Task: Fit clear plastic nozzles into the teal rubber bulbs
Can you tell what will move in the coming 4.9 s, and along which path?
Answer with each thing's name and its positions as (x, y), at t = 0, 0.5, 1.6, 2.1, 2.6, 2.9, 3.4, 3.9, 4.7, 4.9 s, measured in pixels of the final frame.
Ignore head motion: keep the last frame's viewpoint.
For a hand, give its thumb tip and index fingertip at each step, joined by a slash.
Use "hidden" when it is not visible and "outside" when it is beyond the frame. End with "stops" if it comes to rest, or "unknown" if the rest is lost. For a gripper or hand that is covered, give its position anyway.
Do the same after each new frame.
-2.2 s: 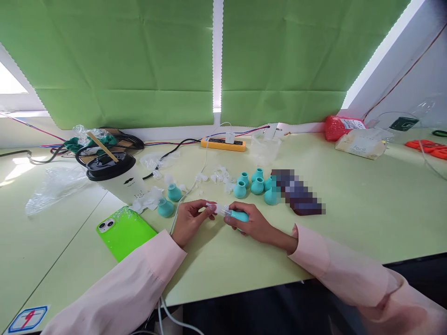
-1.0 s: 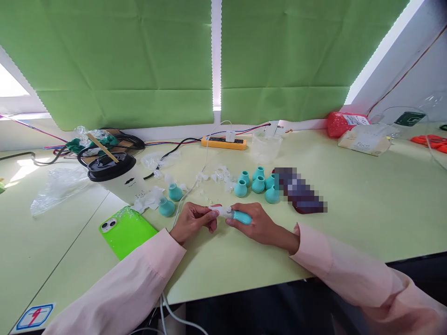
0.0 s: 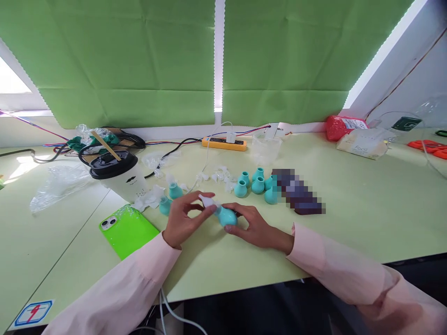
teal rubber bulb: (228, 218) (189, 197) (185, 200) stops
translucent nozzle tip: (208, 202) (192, 186) (182, 188) stops
clear plastic nozzle base: hidden hidden hidden hidden (236, 205) (232, 209) (228, 211) (229, 211) (229, 216) (227, 216)
left hand: (215, 208)/(215, 197) (195, 193)/(194, 179) (208, 210)/(213, 210) (207, 209)/(207, 210) (208, 215)/(214, 215) (220, 214)/(216, 206) (220, 215)/(214, 210) (221, 215)/(216, 212) (219, 223)/(225, 223) (219, 221)/(219, 219)
right hand: (226, 229)/(222, 209) (230, 208)/(222, 206) (226, 199)/(222, 197) (224, 214)/(224, 209) (239, 211)/(236, 205) (231, 216)/(229, 208) (228, 217)/(230, 213) (226, 220)/(226, 214) (225, 223)/(226, 221) (226, 228)/(224, 222)

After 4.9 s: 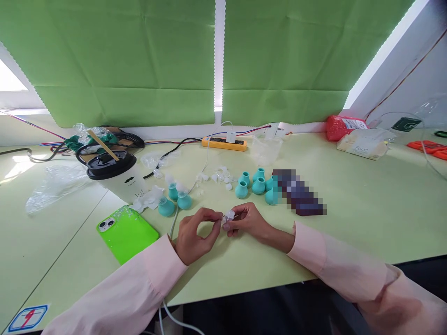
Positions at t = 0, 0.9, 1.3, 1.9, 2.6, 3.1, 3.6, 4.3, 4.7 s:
teal rubber bulb: (242, 191) (242, 191) (242, 191) (242, 191) (227, 194) (210, 217) (208, 222) stops
clear plastic nozzle base: (228, 218) (228, 217) (229, 215) (234, 220) (242, 230) (239, 205) (229, 220) stops
left hand: (219, 223)/(219, 220) (225, 213)/(224, 215) (226, 215)/(227, 211) (225, 200)/(235, 193) (233, 209)/(237, 203) (210, 214)/(217, 208) (218, 209)/(217, 223) (220, 213)/(214, 228) (217, 210)/(219, 223)
right hand: (226, 230)/(224, 224) (225, 229)/(222, 223) (225, 224)/(223, 221) (230, 231)/(230, 227) (243, 242)/(235, 243) (233, 208)/(228, 200) (231, 227)/(226, 218) (227, 225)/(226, 221) (225, 219)/(228, 224)

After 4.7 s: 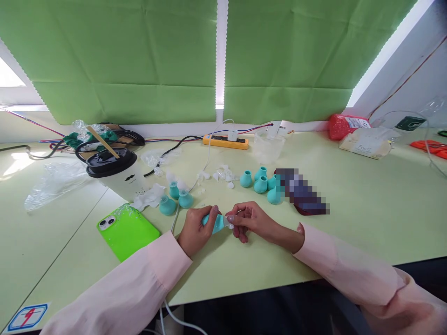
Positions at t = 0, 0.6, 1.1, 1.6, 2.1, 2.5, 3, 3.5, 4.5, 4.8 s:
teal rubber bulb: (214, 222) (215, 219) (210, 217) (211, 219) (208, 216) (207, 215) (208, 217) (208, 220) (212, 222) (211, 223)
clear plastic nozzle base: (229, 221) (232, 217) (228, 215) (228, 215) (225, 211) (225, 211) (225, 215) (226, 218) (230, 221) (229, 220)
translucent nozzle tip: hidden hidden hidden hidden hidden (227, 190) (238, 212) (239, 215) stops
left hand: (219, 209)/(221, 222) (230, 224)/(226, 215) (226, 221)/(226, 212) (228, 223)/(226, 214) (224, 219)/(223, 212) (224, 218)/(223, 211) (224, 221)/(225, 215) (224, 222)/(224, 215) (229, 229)/(227, 218) (230, 228)/(228, 217)
right hand: (228, 218)/(230, 224) (230, 207)/(231, 218) (230, 185)/(219, 182) (222, 181)/(217, 182) (224, 196)/(221, 193) (227, 191)/(224, 187) (243, 215)/(244, 210) (243, 223)/(236, 214) (246, 226)/(238, 218) (244, 223)/(239, 220)

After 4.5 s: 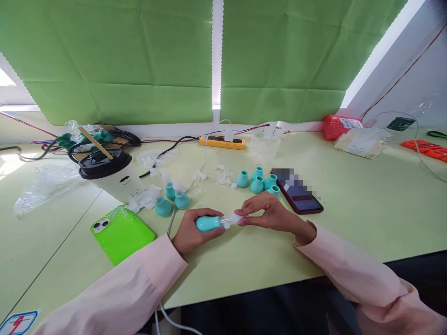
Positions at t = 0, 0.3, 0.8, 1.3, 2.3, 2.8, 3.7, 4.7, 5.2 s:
teal rubber bulb: (208, 223) (208, 224) (208, 225) (211, 218) (195, 225) (190, 221) (190, 221) (189, 211) (187, 210)
clear plastic nozzle base: (226, 221) (225, 221) (225, 223) (219, 211) hidden hidden hidden hidden hidden
translucent nozzle tip: (237, 218) (236, 218) (237, 219) (224, 204) (190, 205) (188, 210) (188, 210) (189, 191) (194, 189)
left hand: (225, 230)/(223, 219) (226, 229)/(224, 217) (227, 232)/(225, 219) (220, 219)/(220, 211) (197, 198)/(195, 184) (220, 247)/(227, 252) (221, 238)/(226, 234) (215, 215)/(219, 200) (205, 214)/(209, 215)
right hand: (242, 227)/(234, 219) (240, 224)/(235, 221) (239, 228)/(232, 214) (236, 214)/(230, 199) (240, 193)/(236, 172) (228, 191)/(214, 178) (216, 205)/(218, 208) (232, 213)/(223, 200) (232, 210)/(227, 204)

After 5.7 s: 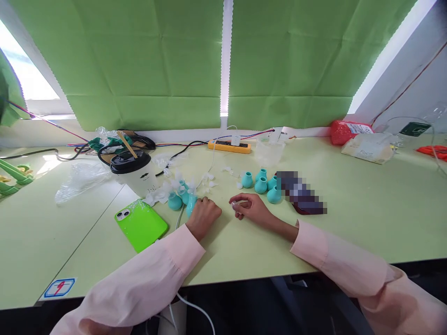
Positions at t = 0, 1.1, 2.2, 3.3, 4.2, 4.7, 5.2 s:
teal rubber bulb: (191, 206) (202, 197) stops
clear plastic nozzle base: (237, 204) (235, 202) (235, 203) (235, 208) (232, 208) (227, 201) (223, 196)
left hand: (209, 211)/(211, 216) (233, 208)/(230, 199) (233, 207)/(232, 203) (229, 212)/(236, 203) (235, 205)/(242, 211) (230, 203)/(233, 195) (229, 197)/(229, 192)
right hand: (232, 207)/(230, 204) (239, 203)/(234, 197) (237, 208)/(236, 198) (237, 204)/(237, 209) (236, 210)/(228, 205) (234, 210)/(229, 205) (266, 179)/(270, 177)

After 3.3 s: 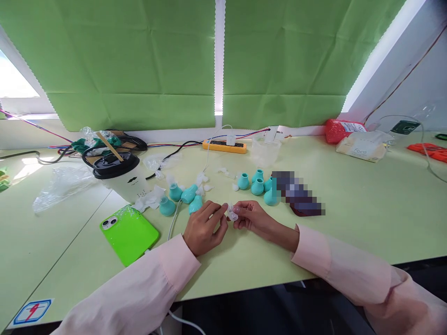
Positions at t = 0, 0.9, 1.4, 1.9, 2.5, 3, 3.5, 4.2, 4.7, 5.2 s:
clear plastic nozzle base: (231, 213) (228, 213) (222, 205) (218, 200) (221, 205) (215, 199) (217, 206) (223, 211) (225, 214) (227, 217)
teal rubber bulb: (271, 197) (271, 197) (271, 197) (271, 197) (271, 197) (233, 220) (239, 210) (242, 215) stops
left hand: (224, 218)/(232, 208) (230, 210)/(238, 216) (226, 208)/(228, 199) (224, 202)/(224, 195) (231, 212)/(223, 205) (223, 203)/(219, 199) (219, 209)/(220, 201) (227, 210)/(227, 208) (230, 214)/(229, 210) (233, 221)/(231, 214)
right hand: (233, 209)/(233, 214) (231, 216)/(224, 210) (230, 215)/(224, 209) (263, 181)/(267, 179) (271, 197)/(278, 193) (232, 226)/(229, 215) (231, 215)/(233, 205) (237, 218)/(235, 214) (238, 218)/(235, 214) (239, 224)/(236, 221)

